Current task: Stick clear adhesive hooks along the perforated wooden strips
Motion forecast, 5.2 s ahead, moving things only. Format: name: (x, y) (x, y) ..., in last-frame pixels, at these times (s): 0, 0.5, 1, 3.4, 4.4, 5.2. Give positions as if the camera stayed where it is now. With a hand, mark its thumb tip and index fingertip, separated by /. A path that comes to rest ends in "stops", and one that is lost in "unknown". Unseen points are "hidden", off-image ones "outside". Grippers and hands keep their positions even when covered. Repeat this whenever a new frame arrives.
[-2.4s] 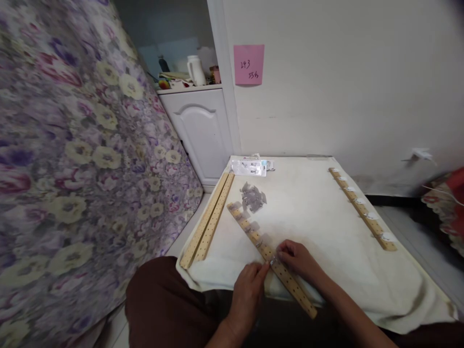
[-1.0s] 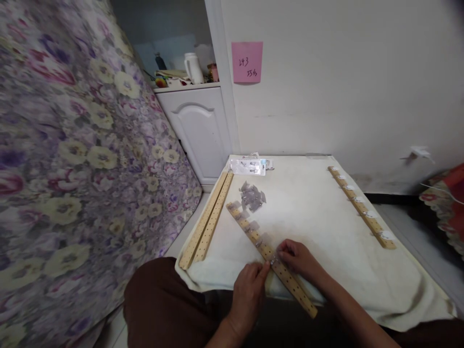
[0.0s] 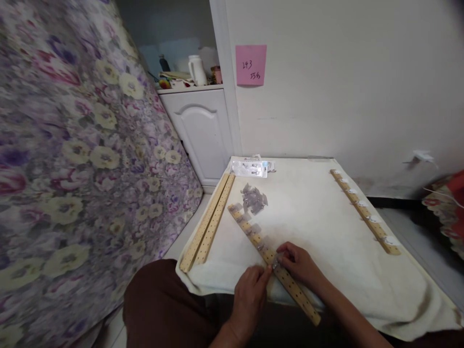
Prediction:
clear adhesive hook: hidden hidden hidden (274, 233) (299, 290) (299, 277)
left hand: (262, 282)/(273, 268) (262, 282)/(273, 268) (263, 281)/(272, 268) (258, 284)/(263, 280) (296, 285)/(299, 298) (287, 300)/(289, 300)
right hand: (281, 260)/(279, 255) (278, 261)/(279, 256) (277, 262)/(278, 255) (281, 240)/(277, 242) (319, 293)/(302, 285) (304, 279)/(302, 273)

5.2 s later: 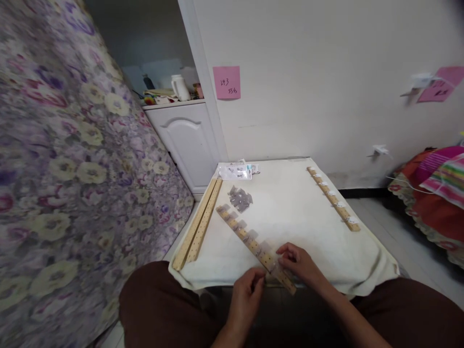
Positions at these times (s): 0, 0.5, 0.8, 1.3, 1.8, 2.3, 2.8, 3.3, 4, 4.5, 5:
left hand: (265, 278)/(268, 280) (264, 278)/(266, 273) (265, 276)/(268, 269) (266, 274)/(270, 269) (266, 272)/(270, 269) (266, 272)/(270, 269) (262, 278)/(270, 269) (261, 280)/(271, 267) (264, 278)/(271, 269) stops

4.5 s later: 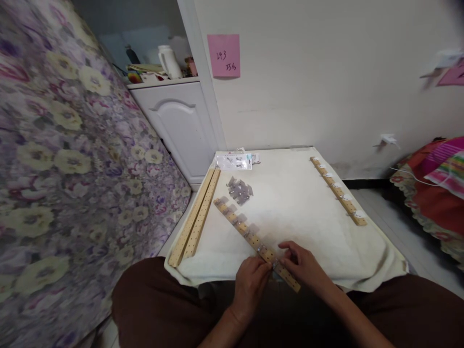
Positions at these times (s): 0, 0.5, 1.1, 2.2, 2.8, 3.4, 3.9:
perforated wooden strip with a row of hooks: (255, 244) (255, 242) (257, 237) (256, 236) (255, 236) (253, 235) (247, 235)
clear adhesive hook: (277, 260) (277, 258) (280, 253) (280, 254) (282, 251) (280, 249) (276, 251)
left hand: (269, 271)/(272, 269) (270, 267)/(272, 268) (275, 261)/(277, 261) (275, 260)/(276, 263) (268, 264)/(273, 263) (257, 270)/(264, 267) (255, 272)/(263, 271)
right hand: (283, 260)/(279, 249) (283, 259)/(279, 249) (286, 253)/(282, 244) (285, 253)/(282, 243) (294, 275)/(294, 262) (294, 274)/(296, 270) (289, 270)/(291, 275)

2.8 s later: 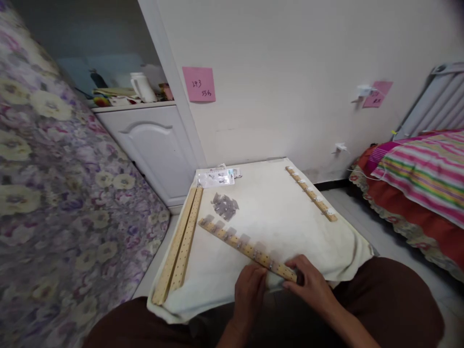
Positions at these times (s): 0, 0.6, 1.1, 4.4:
perforated wooden strip with a row of hooks: (247, 250) (246, 249) (240, 250) (293, 196)
left hand: (264, 276)/(267, 274) (254, 285)/(260, 281) (252, 288)/(259, 285) (238, 278)/(243, 274)
right hand: (288, 281)/(287, 268) (288, 280)/(290, 276) (284, 276)/(285, 282) (313, 228)/(318, 223)

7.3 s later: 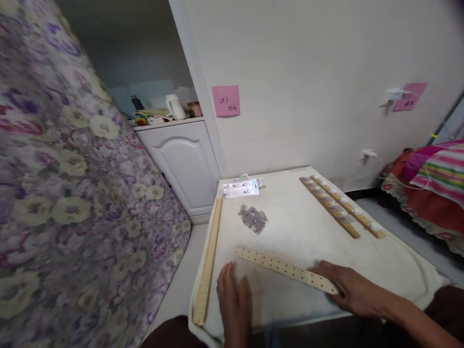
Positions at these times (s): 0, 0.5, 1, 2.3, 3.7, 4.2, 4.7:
pale perforated wooden strip: (286, 270) (285, 264) (285, 259) (297, 255) stops
clear adhesive hook: hidden hidden hidden (262, 225) (237, 258) (236, 258) (239, 252)
left hand: (241, 279)/(232, 264) (242, 270)/(233, 255) (237, 267)/(230, 254) (236, 270)/(229, 258) (234, 265)/(235, 260) (232, 263)/(234, 258) (228, 267)/(227, 261)
right hand: (340, 297)/(309, 271) (332, 279)/(316, 261) (333, 268)/(324, 260) (267, 226)/(262, 226) (244, 258)/(240, 255) (245, 253)/(237, 251) (241, 248)/(239, 249)

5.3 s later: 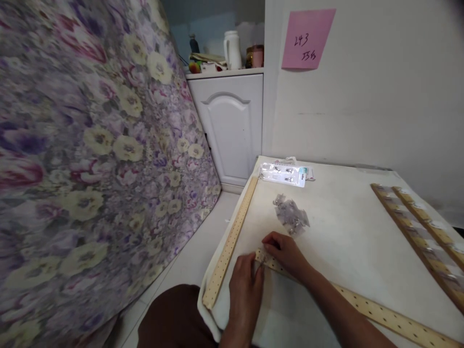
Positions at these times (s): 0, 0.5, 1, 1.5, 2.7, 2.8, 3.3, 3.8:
pale perforated wooden strip: (352, 301) (352, 301) (352, 301) (352, 301) (352, 301) (352, 301) (360, 311) (339, 301)
clear adhesive hook: (262, 255) (262, 253) (263, 254) (263, 254) (265, 253) (265, 253) (263, 252) (261, 226)
right hand: (267, 247)/(264, 246) (267, 249)/(263, 243) (269, 250)/(263, 243) (267, 251)/(264, 243) (277, 249)/(274, 239) (290, 257)/(287, 246) (356, 312)/(345, 301) (326, 294)/(324, 286)

